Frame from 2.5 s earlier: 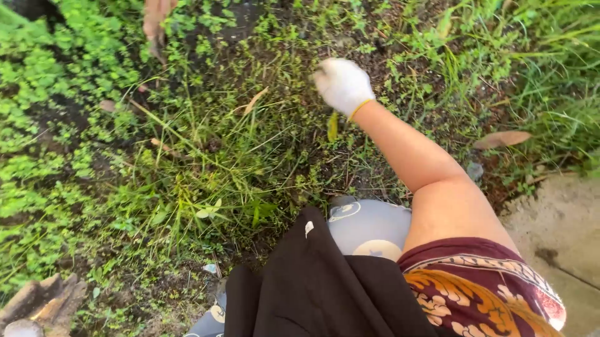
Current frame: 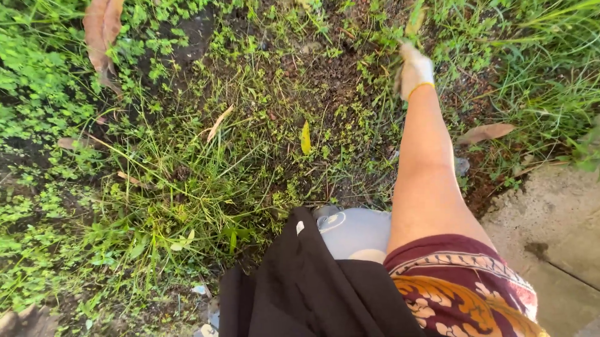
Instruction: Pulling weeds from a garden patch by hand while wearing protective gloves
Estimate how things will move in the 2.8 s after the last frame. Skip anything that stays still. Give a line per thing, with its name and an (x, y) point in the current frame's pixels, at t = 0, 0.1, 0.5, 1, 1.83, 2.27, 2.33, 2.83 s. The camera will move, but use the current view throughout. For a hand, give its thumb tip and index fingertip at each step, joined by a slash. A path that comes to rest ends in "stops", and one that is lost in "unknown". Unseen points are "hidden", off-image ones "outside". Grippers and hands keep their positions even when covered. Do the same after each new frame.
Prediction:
right hand: (403, 48)/(398, 62) (420, 46)/(417, 61) (405, 88)/(400, 79) (190, 134)/(204, 126) unknown

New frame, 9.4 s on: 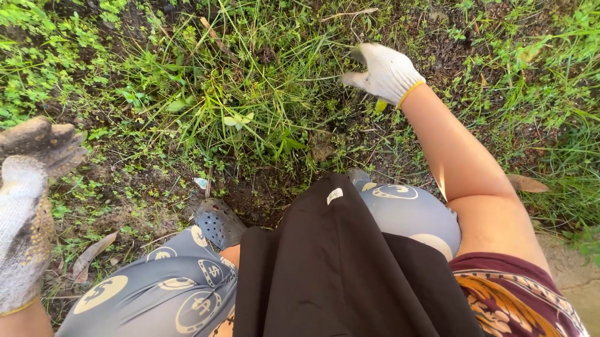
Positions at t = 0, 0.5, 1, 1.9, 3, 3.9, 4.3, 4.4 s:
left hand: (29, 119)/(43, 119) (48, 146)/(47, 120) (100, 185)/(98, 185) (107, 170)/(108, 158) (47, 132)/(40, 117) (32, 57)/(40, 79) (39, 64)/(52, 83) (36, 62)/(56, 83)
right hand: (340, 77)/(349, 51) (356, 95)/(379, 95) (370, 44)/(395, 46) (96, 52)/(123, 34) (130, 47)/(157, 18) (208, 77)/(229, 63) (206, 78)/(223, 68) (201, 80)/(220, 71)

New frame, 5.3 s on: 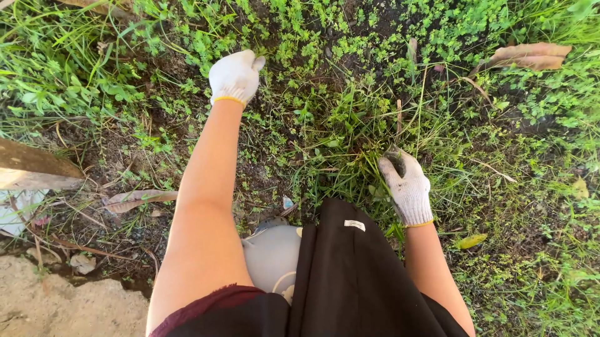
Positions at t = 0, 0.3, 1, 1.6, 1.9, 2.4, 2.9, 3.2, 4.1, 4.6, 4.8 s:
left hand: (264, 58)/(253, 77) (286, 66)/(285, 85) (298, 66)/(275, 63) (277, 51)/(267, 71) (324, 81)/(313, 93) (319, 58)/(293, 32) (284, 55)/(281, 57) (277, 58)/(276, 65) (294, 64)/(300, 60) (301, 65)/(296, 68) (299, 77)/(301, 84)
right hand: (382, 156)/(384, 156) (383, 155)/(390, 147) (393, 149)/(403, 144) (395, 153)/(398, 148) (391, 148)/(396, 144) (397, 155)/(404, 150) (399, 154)/(404, 148) (399, 153)/(405, 148) (401, 158)/(407, 153) stops

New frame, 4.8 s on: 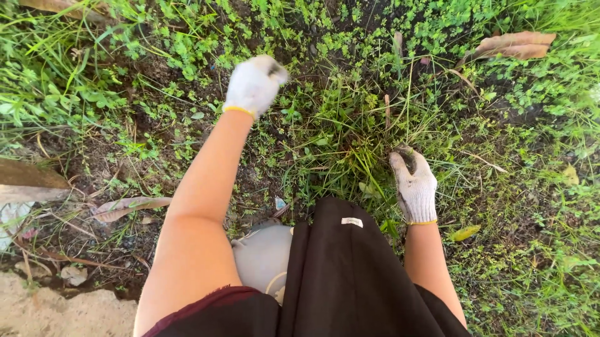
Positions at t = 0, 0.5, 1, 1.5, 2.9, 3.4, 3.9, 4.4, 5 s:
small green leafy weed sprig: hidden hidden hidden hidden hidden (202, 48) (203, 51) (201, 57) (292, 145)
left hand: (285, 75)/(287, 83) (303, 63)/(293, 25) (258, 65)/(262, 68) (268, 61)/(270, 62) (320, 77)/(327, 54) (206, 70)/(188, 34) (192, 65)/(193, 67) (201, 67)/(207, 65) (289, 160)/(291, 156)
right hand: (393, 153)/(398, 148) (395, 153)/(399, 147) (394, 156)/(399, 150) (390, 152)/(394, 147) (384, 150)/(388, 143) (378, 152)/(383, 147) (375, 150)/(382, 145) (373, 143)/(381, 134) (289, 162)/(288, 137)

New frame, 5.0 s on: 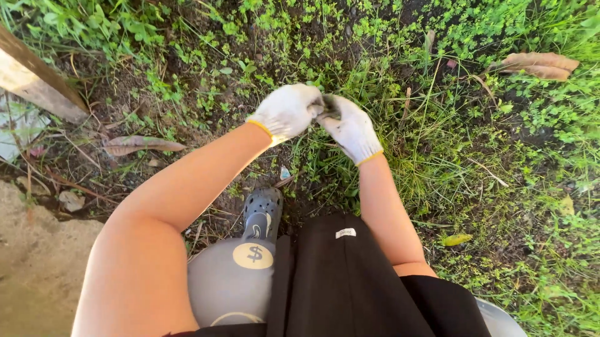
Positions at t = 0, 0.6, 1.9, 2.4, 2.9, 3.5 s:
small green leafy weed sprig: (321, 101) (284, 97) (316, 98) stops
left hand: (316, 110)/(318, 110) (275, 95)/(280, 90) (315, 104)/(313, 96) (309, 100)/(311, 89) (307, 101)/(314, 92) (311, 96)/(313, 91)
right hand: (313, 119)/(316, 97) (286, 114)/(293, 101) (293, 110)/(312, 89) (307, 111)/(317, 101) (310, 114)/(317, 98) (311, 109)/(317, 104)

